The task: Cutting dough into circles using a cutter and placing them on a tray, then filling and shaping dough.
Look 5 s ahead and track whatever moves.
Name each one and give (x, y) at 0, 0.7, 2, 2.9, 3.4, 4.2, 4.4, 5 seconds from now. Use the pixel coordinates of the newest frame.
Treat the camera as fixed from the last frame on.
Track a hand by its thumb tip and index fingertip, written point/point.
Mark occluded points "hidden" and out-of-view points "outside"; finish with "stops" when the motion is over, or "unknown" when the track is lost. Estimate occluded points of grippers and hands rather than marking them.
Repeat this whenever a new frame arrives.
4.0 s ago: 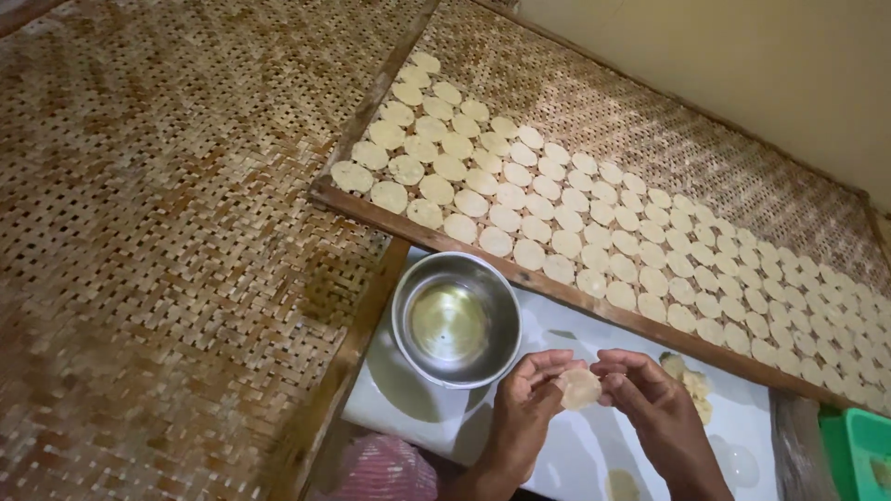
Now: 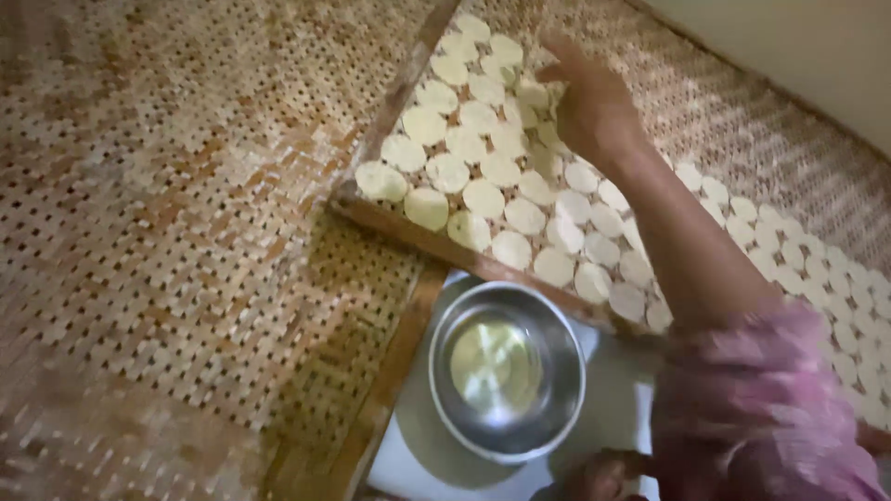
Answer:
left hand: outside/(657, 482) outside outside outside outside outside outside outside/(699, 479)
right hand: (575, 100)/(548, 38) (547, 400)/(503, 328) (695, 410)/(701, 395) outside outside outside outside outside

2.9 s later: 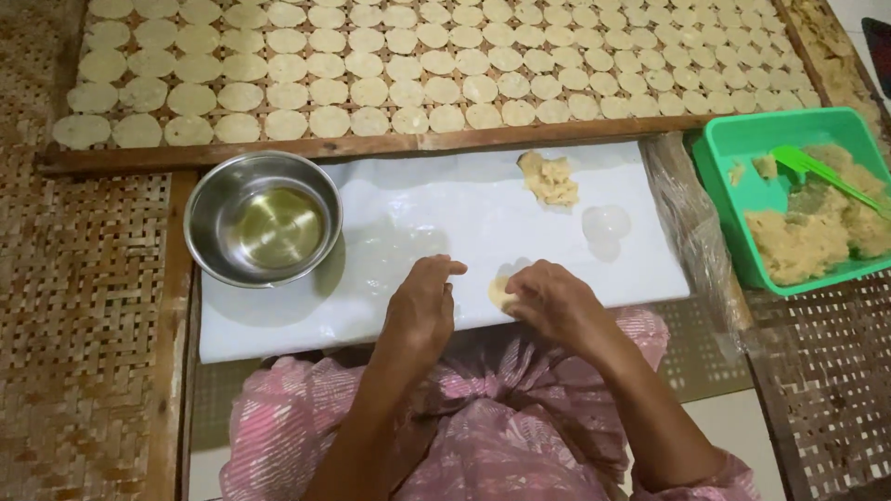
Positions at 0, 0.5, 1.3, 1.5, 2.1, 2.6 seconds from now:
thin dough circle: (503, 291) (497, 292) (498, 282) (504, 282) (487, 269) (478, 258)
left hand: (444, 288)/(457, 265) (447, 287)/(458, 264) (452, 285)/(462, 264) (456, 282)/(469, 255) (452, 252)/(473, 232) (446, 243)/(465, 227)
right hand: (511, 309)/(515, 292) (505, 299)/(500, 281) (510, 291)/(499, 271) (518, 281)/(506, 259) (516, 249)/(500, 242) (505, 244)/(494, 224)

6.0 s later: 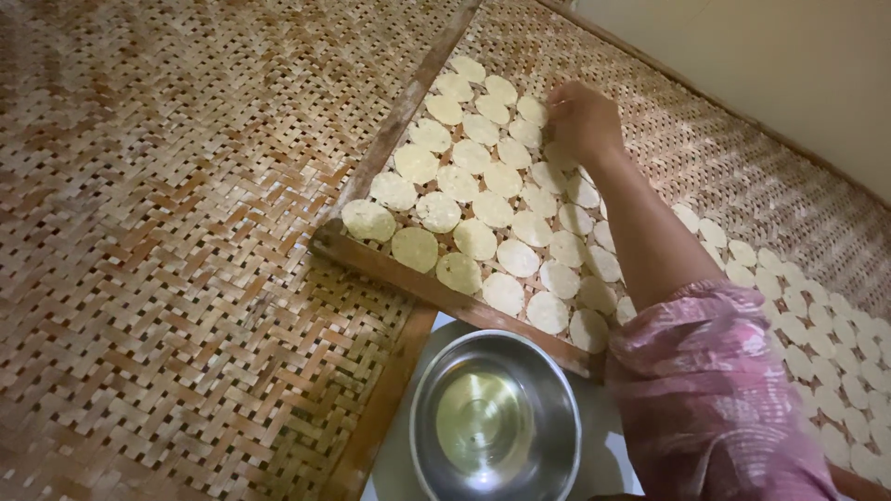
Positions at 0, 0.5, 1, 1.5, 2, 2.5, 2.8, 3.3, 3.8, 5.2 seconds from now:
lump of yellow dough: (766, 484) (766, 484) (766, 484) (767, 479) outside outside outside outside outside outside
right hand: (557, 120)/(552, 104) (644, 195)/(645, 190) outside outside/(796, 489) outside outside outside outside outside outside

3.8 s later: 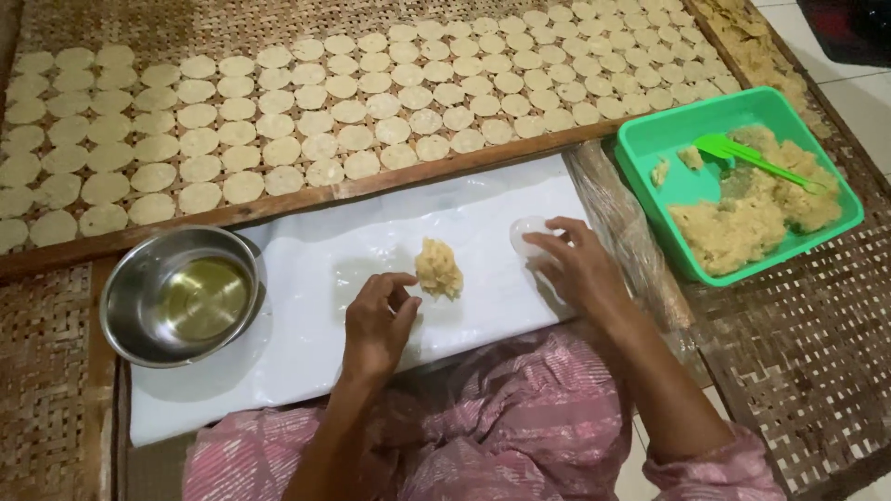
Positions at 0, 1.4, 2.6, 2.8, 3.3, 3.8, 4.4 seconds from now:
translucent round plastic cutter: (530, 235) (544, 177) stops
plastic-wrapped rolling pin: (624, 230) (494, 255) (443, 254) (445, 250) (442, 263) (446, 255) (449, 283)
left hand: (415, 301)/(412, 281) (385, 245)/(375, 222) (402, 229)/(397, 179) (402, 229)/(391, 174) (400, 263)/(380, 222) (403, 231)/(385, 175) (409, 281)/(383, 244)
right hand: (538, 266)/(530, 239) (561, 316)/(558, 256) (483, 256)/(461, 210) (472, 222)/(458, 188) (478, 233)/(468, 202) (477, 214)/(465, 182) (493, 252)/(478, 220)

